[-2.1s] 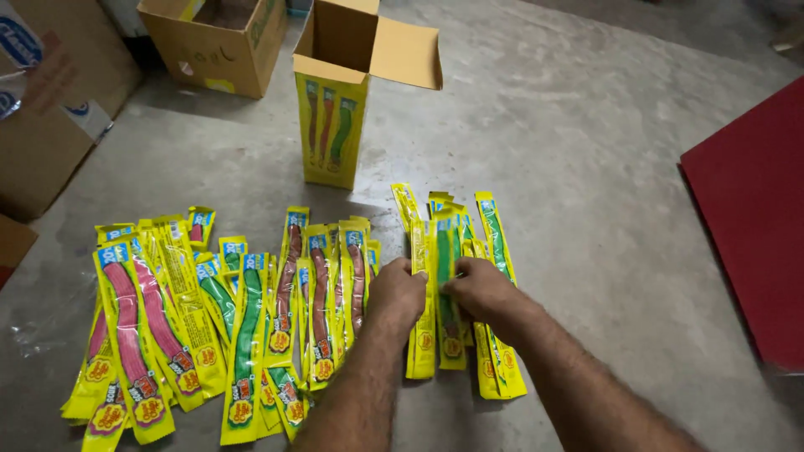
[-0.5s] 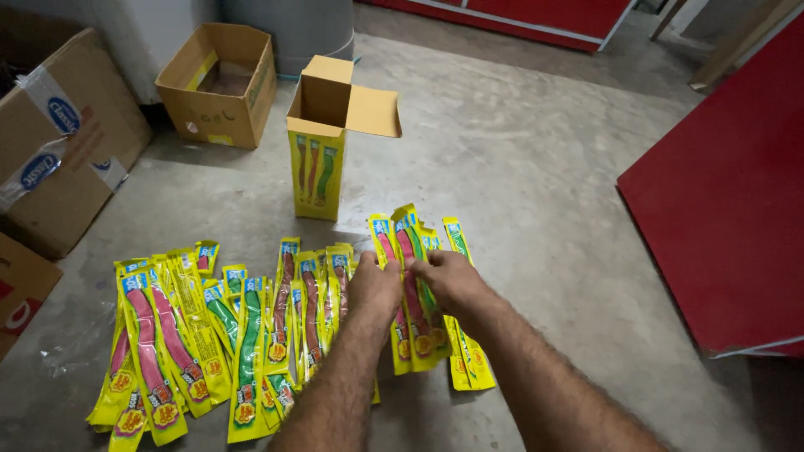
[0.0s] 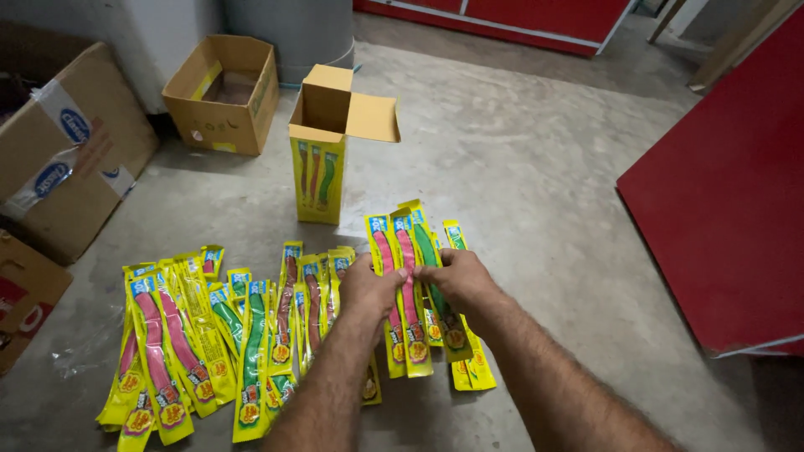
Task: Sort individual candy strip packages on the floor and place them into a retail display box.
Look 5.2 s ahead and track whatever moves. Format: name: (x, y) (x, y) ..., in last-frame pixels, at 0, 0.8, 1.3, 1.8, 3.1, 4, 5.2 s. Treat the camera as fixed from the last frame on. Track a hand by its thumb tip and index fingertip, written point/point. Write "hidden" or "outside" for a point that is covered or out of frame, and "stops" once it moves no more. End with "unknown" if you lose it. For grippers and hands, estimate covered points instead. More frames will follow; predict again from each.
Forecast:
bunch of pink candy strip packs: (400, 295) (393, 299) (393, 301) (388, 324) (402, 310) (399, 315) (305, 323)
green candy strip pack: (433, 279) (421, 288) (417, 291) (406, 313) (431, 301) (463, 296) (469, 296)
left hand: (406, 275)/(394, 265) (392, 281)/(379, 265) (390, 279)/(381, 265) (408, 269)/(399, 266) (398, 290)/(388, 277) (399, 295)/(391, 281) (299, 300)/(290, 299)
right hand: (417, 270)/(420, 273) (417, 284)/(413, 279) (425, 277)/(415, 281) (411, 298)/(410, 302) (435, 287)/(436, 287) (466, 285)/(471, 280) (305, 308)/(307, 308)

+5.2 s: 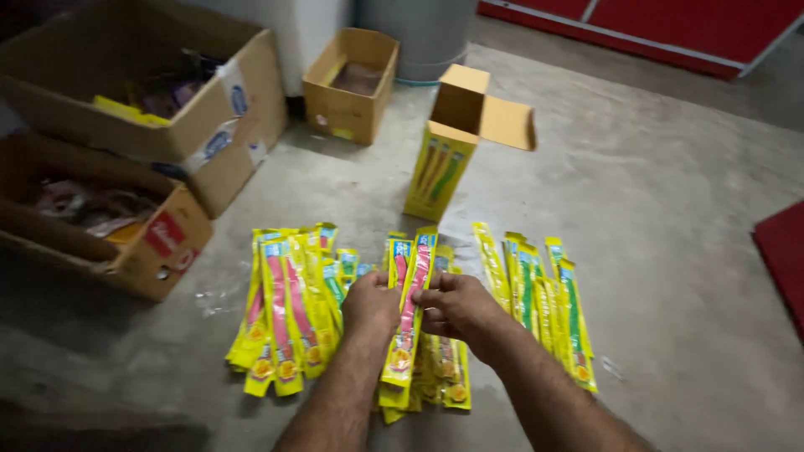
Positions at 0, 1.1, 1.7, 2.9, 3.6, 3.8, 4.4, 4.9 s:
bunch of pink candy strip packs: (406, 308) (298, 313) (318, 294) stops
bunch of green candy strip packs: (339, 286) (339, 286) (339, 286) (339, 286) (339, 286) (356, 334) (366, 331) (371, 336)
left hand: (405, 285)/(395, 282) (290, 289)/(294, 279) (384, 281)/(387, 278) (473, 264)/(466, 269) (356, 293)/(343, 292) (348, 299)/(320, 298) (366, 316)/(353, 318) (365, 307)/(350, 298)
right hand: (417, 294)/(417, 295) (295, 322)/(293, 306) (428, 277)/(424, 276) (504, 278)/(495, 280) (373, 297)/(372, 301) (372, 312)/(371, 310) (387, 340)/(373, 335) (393, 331)/(389, 306)

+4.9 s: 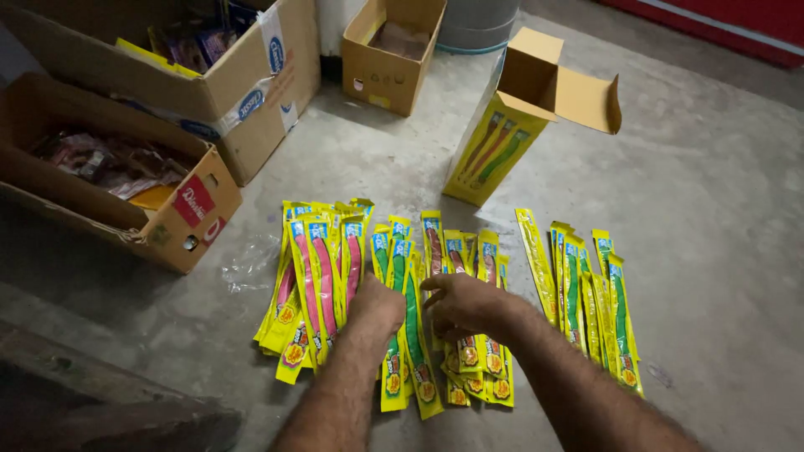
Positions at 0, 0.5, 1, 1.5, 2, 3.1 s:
bunch of green candy strip packs: (402, 320) (406, 305) (436, 301) (523, 319) (618, 338) (606, 333)
left hand: (399, 290)/(381, 278) (408, 278)/(407, 263) (428, 250)/(441, 250) (511, 251)/(536, 275) (610, 281)/(608, 296) (587, 288)/(572, 293)
right hand: (430, 318)/(423, 290) (413, 286)/(421, 294) (462, 264)/(446, 260) (533, 284)/(518, 275) (606, 305)/(592, 304) (641, 308)/(628, 300)

